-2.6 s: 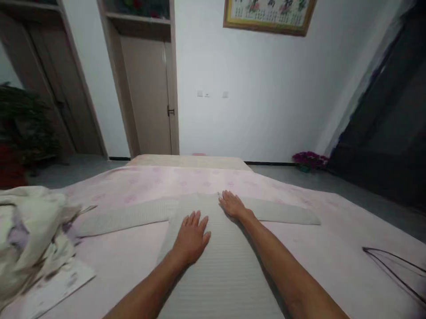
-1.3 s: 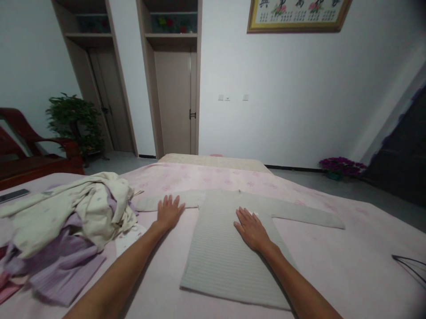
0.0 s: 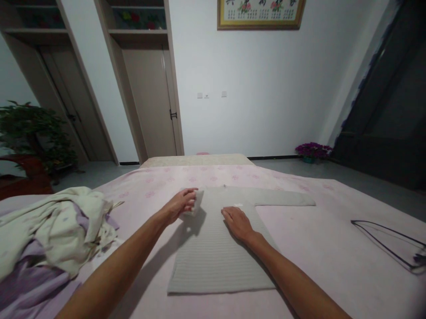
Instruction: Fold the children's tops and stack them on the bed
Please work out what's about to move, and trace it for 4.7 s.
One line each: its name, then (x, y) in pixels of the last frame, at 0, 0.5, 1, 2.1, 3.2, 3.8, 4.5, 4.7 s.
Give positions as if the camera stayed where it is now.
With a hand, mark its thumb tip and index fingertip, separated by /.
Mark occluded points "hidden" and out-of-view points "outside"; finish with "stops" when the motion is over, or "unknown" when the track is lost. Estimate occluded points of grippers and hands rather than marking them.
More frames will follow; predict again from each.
light grey ribbed long-sleeve top: (220, 234) (218, 233) (219, 232) (229, 233) (232, 229) stops
left hand: (193, 194)/(193, 192) (175, 255)/(167, 262) (178, 256)/(175, 260) (202, 203)/(201, 199) unknown
right hand: (225, 213)/(222, 213) (217, 219)/(219, 215) (222, 187)/(222, 188) (241, 167)/(238, 166) (215, 255)/(211, 253) (218, 260)/(208, 259) (225, 269)/(213, 271) (220, 260)/(210, 254)

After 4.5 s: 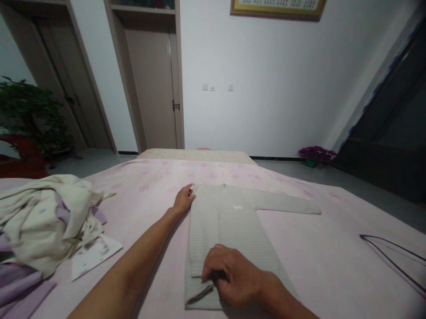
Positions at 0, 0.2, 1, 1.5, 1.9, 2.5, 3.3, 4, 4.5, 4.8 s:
left hand: (194, 196)/(194, 185) (195, 195)/(197, 186) (212, 212)/(207, 201) (215, 255)/(212, 232) (222, 273)/(221, 244) (228, 283)/(228, 247) (232, 315)/(239, 264) (226, 281)/(231, 249) (226, 282)/(232, 254) (223, 262)/(228, 249)
right hand: (219, 282)/(205, 283) (214, 271)/(203, 264) (206, 303)/(212, 301) (221, 243)/(216, 240) (217, 238)/(212, 229) (196, 199)/(194, 192) (191, 205)/(193, 194) (264, 203)/(262, 195) (309, 210)/(315, 208) (296, 201)/(291, 195)

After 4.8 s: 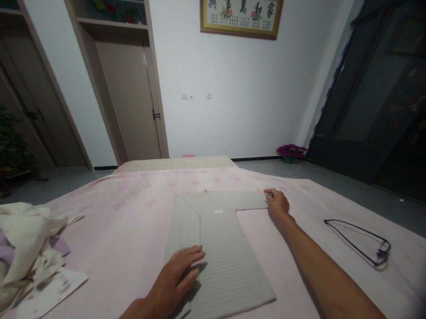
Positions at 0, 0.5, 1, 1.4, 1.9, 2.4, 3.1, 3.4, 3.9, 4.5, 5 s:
light grey ribbed long-sleeve top: (212, 241) (209, 245) (208, 249) (196, 246) (200, 245) (202, 238) stops
left hand: (198, 271)/(205, 256) (198, 209)/(198, 210) (187, 188)/(189, 186) (167, 181)/(169, 180) (181, 190)/(180, 195) (214, 253)/(225, 243) (214, 267)/(226, 267) (211, 277)/(225, 273) (215, 288)/(227, 284) (214, 292)/(225, 288) (210, 294)/(222, 287)
right hand: (270, 197)/(265, 192) (221, 219)/(214, 211) unknown

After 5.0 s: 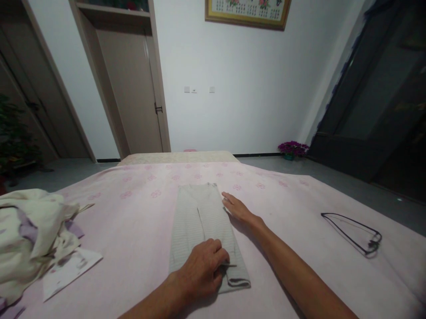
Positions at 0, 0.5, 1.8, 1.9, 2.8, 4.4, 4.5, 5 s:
left hand: (213, 273)/(225, 267) (222, 258)/(226, 260) (200, 239)/(206, 239) (191, 240)/(198, 234) (186, 288)/(193, 267) (180, 186)/(176, 185) stops
right hand: (223, 201)/(222, 193) (216, 215)/(216, 202) (207, 209)/(206, 197) (207, 221)/(205, 207) (226, 245)/(226, 229) (231, 244)/(226, 228) stops

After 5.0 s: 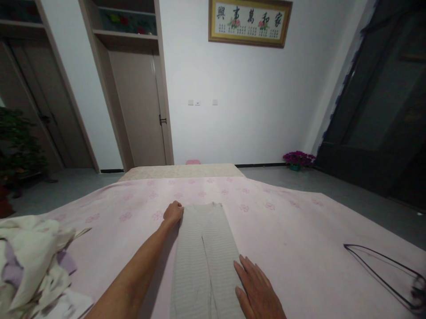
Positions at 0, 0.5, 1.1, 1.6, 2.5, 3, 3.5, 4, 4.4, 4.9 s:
left hand: (183, 208)/(181, 208) (186, 214)/(187, 208) (201, 270)/(206, 250) (195, 296)/(201, 279) outside outside (188, 318)/(191, 300) (189, 282)/(186, 290) (188, 291)/(193, 275) (188, 296)/(188, 301)
right hand: (240, 289)/(234, 265) (240, 290)/(235, 263) (236, 304)/(227, 277) (242, 296)/(233, 281) (252, 317)/(236, 309) outside (207, 296)/(204, 303) (207, 292)/(205, 286) (205, 284)/(206, 287) (203, 289)/(205, 295)

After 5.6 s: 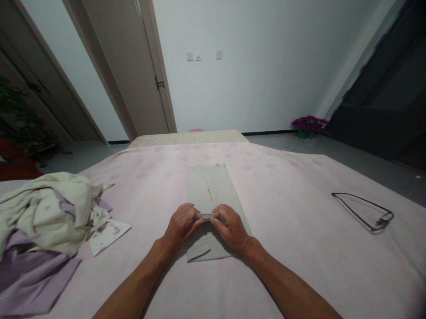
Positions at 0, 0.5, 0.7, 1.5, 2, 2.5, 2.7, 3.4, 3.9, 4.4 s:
left hand: (201, 220)/(198, 224) (203, 225)/(200, 227) (205, 227)/(202, 229) (201, 224)/(198, 226) (198, 231)/(198, 227) (199, 225)/(195, 234) (205, 213)/(208, 212) (214, 230)/(215, 209) (223, 238)/(227, 237) (218, 220)/(220, 223)
right hand: (213, 218)/(215, 223) (210, 221)/(206, 221) (212, 219)/(209, 223) (208, 224)/(208, 223) (207, 231)/(208, 231) (206, 235)/(207, 238) (207, 236)/(208, 238) (233, 224)/(225, 226) (241, 234)/(228, 229) (245, 226)/(231, 215)

